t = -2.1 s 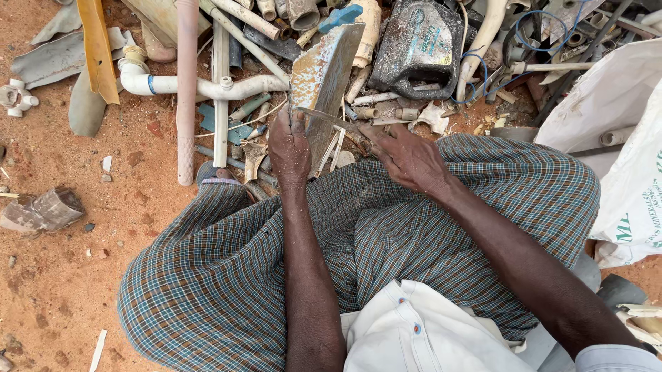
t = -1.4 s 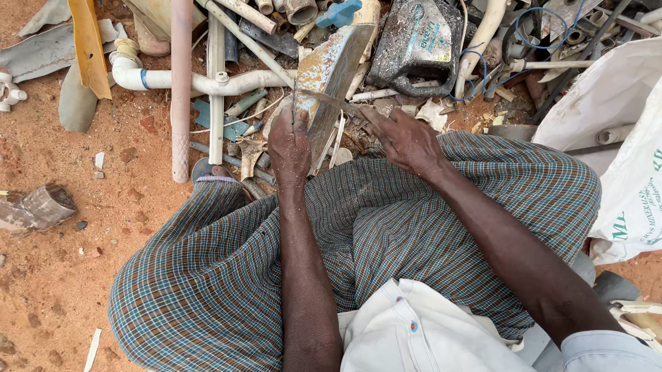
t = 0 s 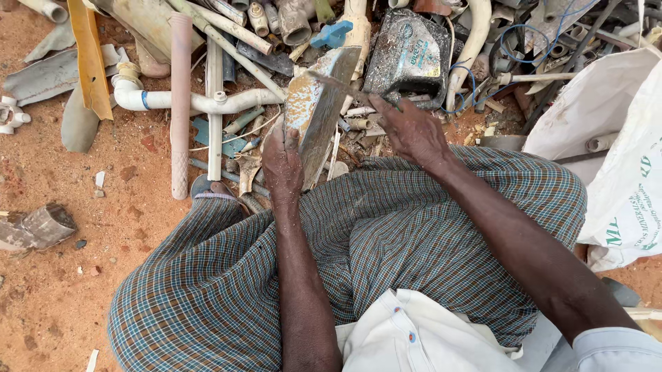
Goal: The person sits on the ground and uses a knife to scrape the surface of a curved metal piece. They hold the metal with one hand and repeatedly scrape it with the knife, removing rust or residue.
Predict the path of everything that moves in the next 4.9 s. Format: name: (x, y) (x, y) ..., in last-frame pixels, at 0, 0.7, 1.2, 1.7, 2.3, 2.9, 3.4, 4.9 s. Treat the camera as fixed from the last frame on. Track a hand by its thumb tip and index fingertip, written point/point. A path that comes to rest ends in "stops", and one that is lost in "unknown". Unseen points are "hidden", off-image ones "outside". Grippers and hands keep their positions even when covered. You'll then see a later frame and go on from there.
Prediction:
knife with green handle: (364, 97) (359, 112) (352, 116) (356, 110) (363, 93) (363, 88) (360, 84) (346, 85)
left hand: (294, 123)/(291, 121) (296, 116)/(293, 109) (294, 121)/(293, 126) (300, 121)/(298, 121) (296, 121)/(294, 122) (303, 128)/(300, 133) (299, 120)/(295, 118) (303, 122)/(291, 112)
right hand: (384, 119)/(372, 92) (382, 129)/(366, 103) (380, 125)/(360, 100) (381, 121)/(367, 98) (387, 115)/(375, 86) (380, 116)/(370, 92) (383, 111)/(371, 83) (374, 118)/(361, 91)

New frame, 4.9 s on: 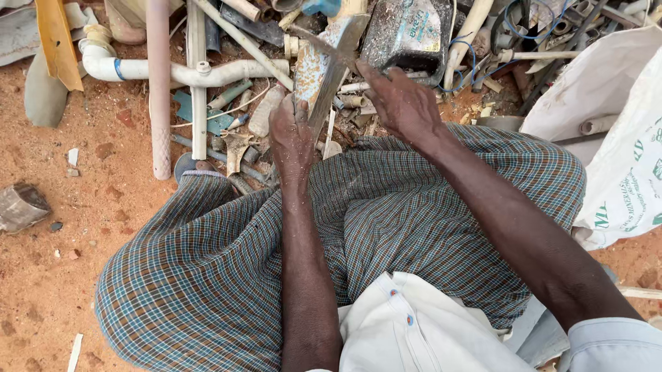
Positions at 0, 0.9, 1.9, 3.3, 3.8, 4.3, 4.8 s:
curved grey scrap piece with flaking blue and rust coating: (324, 72) (315, 74) (314, 62) (311, 67) (316, 79) (318, 70) (321, 68)
knife with green handle: (350, 63) (352, 116) (338, 85) (334, 83) (334, 99) (346, 104) (357, 88)
left hand: (301, 101)/(288, 90) (305, 103)/(300, 105) (301, 97)/(291, 92) (295, 104)/(292, 99) (296, 99)/(290, 92) stops
right hand: (377, 101)/(365, 70) (373, 140)/(363, 108) (358, 127)/(354, 91) (354, 122)/(344, 91) (356, 121)/(346, 88) (367, 136)/(358, 101) (373, 122)/(367, 88)

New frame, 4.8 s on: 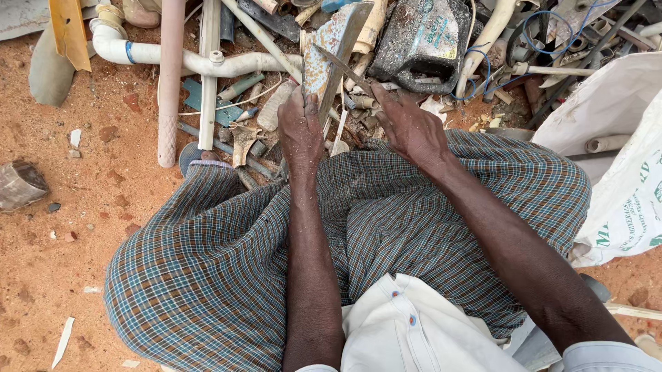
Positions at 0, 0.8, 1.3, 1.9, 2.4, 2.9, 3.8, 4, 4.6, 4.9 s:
curved grey scrap piece with flaking blue and rust coating: (328, 64) (335, 72) (328, 68) (331, 66) (342, 67) (335, 68) (322, 78) (318, 77) (310, 70) (316, 74)
knife with green handle: (364, 86) (367, 89) (367, 84) (377, 81) (380, 74) (357, 105) (360, 102) (350, 118) (355, 91) (364, 89)
left hand: (309, 98)/(298, 89) (316, 101)/(308, 93) (313, 99)/(306, 92) (317, 99)/(308, 93) (322, 99)/(317, 94) (319, 98)/(316, 98) (308, 107)/(298, 99) (307, 103)/(301, 96) (304, 106)/(297, 99) (311, 110)/(303, 104)
right hand: (379, 120)/(374, 86) (387, 118)/(380, 88) (388, 119)/(384, 86) (392, 113)/(386, 81) (384, 109)/(389, 75) (376, 129)/(376, 99) (368, 135)/(370, 104) (367, 125)/(374, 110) (375, 117)/(373, 135) (376, 119)/(373, 113)

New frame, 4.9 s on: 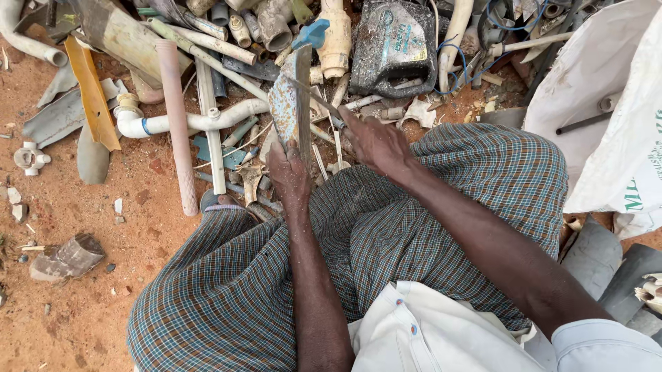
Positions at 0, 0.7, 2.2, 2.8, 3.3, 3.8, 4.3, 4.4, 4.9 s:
curved grey scrap piece with flaking blue and rust coating: (292, 109) (291, 108) (298, 109) (294, 110) (293, 104) (294, 108) (301, 105) (303, 105) (311, 107)
knife with green handle: (333, 112) (334, 100) (347, 94) (343, 101) (351, 71) (339, 96) (363, 91) (365, 93) (367, 104)
left hand: (293, 140)/(287, 136) (292, 146)/(288, 146) (296, 136)/(293, 144) (294, 139)/(295, 149) (295, 137)/(293, 142) (291, 139)/(289, 145) (301, 137)/(292, 140) (302, 139)/(297, 143) (317, 138)/(310, 137)
right hand: (348, 135)/(347, 130) (347, 128)/(353, 124) (370, 119)/(361, 93) (367, 126)/(355, 98) (376, 93)/(361, 70) (363, 117)/(355, 93) (372, 102)/(362, 91) (373, 103)/(364, 94) (373, 111)/(371, 87)

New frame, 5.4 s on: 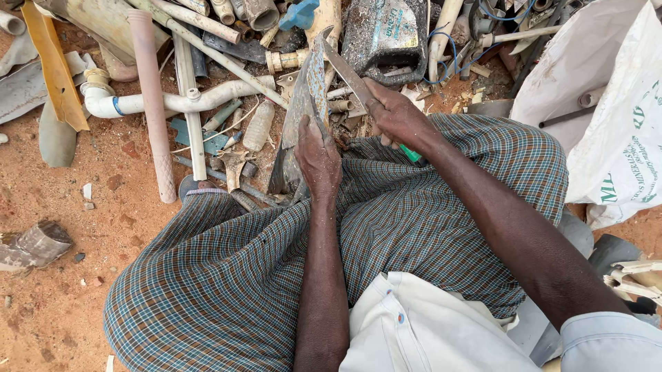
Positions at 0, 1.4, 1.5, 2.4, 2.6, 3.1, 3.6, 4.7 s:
knife with green handle: (368, 100) (363, 102) (360, 106) (357, 109) (346, 119) (359, 104) (360, 105) (363, 83)
left hand: (329, 136)/(304, 119) (322, 137)/(303, 123) (321, 137)/(301, 122) (317, 139)/(303, 124) (314, 140)/(305, 127) (314, 140)/(307, 132) (318, 138)/(302, 124) (323, 138)/(306, 123)
right hand: (368, 100)/(371, 78) (363, 106)/(362, 79) (360, 107)/(359, 80) (356, 110)/(357, 85) (347, 123)/(344, 96) (359, 110)/(361, 83) (359, 109)/(361, 83) (364, 97)/(364, 69)

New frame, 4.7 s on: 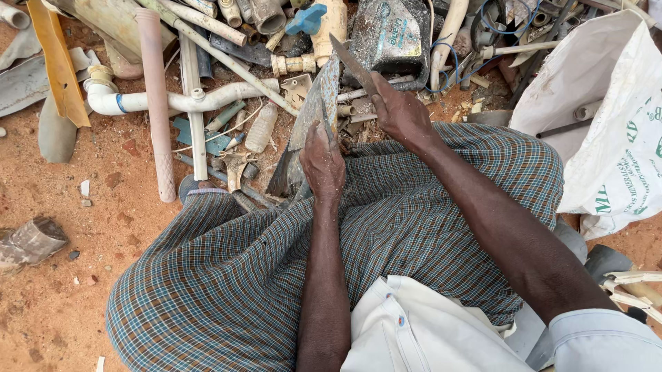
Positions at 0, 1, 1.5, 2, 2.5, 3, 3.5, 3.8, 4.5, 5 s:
curved grey scrap piece with flaking blue and rust coating: (319, 101) (308, 102) stops
knife with green handle: (371, 90) (361, 93) (372, 99) (365, 104) (368, 104) (355, 114) (364, 105) (359, 105) (361, 97) (357, 97)
left hand: (329, 142)/(313, 127) (319, 142)/(300, 127) (318, 141)/(298, 130) (327, 143)/(307, 126) stops
right hand: (372, 103)/(373, 76) (373, 107)/(368, 77) (376, 108)/(373, 86) (366, 112)/(363, 82) (369, 108)/(369, 79) (362, 127)/(358, 96) (363, 107)/(361, 78) (359, 111)/(356, 80) (363, 103)/(364, 76) (361, 111)/(361, 84)

